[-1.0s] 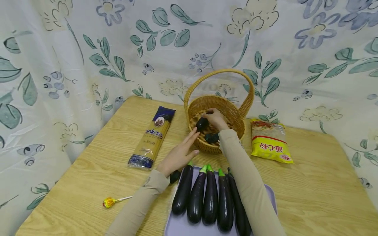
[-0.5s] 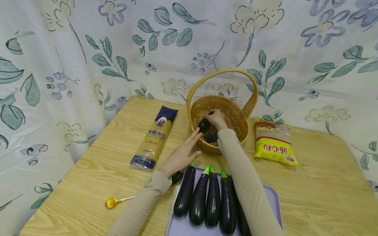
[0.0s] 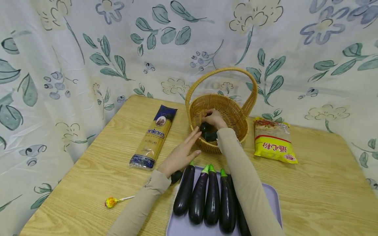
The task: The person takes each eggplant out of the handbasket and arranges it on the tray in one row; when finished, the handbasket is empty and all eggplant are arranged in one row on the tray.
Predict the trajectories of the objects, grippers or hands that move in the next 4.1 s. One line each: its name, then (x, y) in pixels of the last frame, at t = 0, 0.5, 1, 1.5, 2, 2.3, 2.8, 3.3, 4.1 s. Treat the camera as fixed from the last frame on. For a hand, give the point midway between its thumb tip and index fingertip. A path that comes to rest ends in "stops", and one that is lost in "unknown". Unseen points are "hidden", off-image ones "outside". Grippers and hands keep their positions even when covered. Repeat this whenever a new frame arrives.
dark purple eggplant with green stem: (206, 125) (208, 123) (215, 121) (219, 120) (226, 120) (234, 125) (245, 130) (256, 141) (274, 159)
right hand: (199, 116) (201, 115) (208, 113) (214, 112) (222, 111) (230, 116) (241, 122) (252, 132) (270, 149)

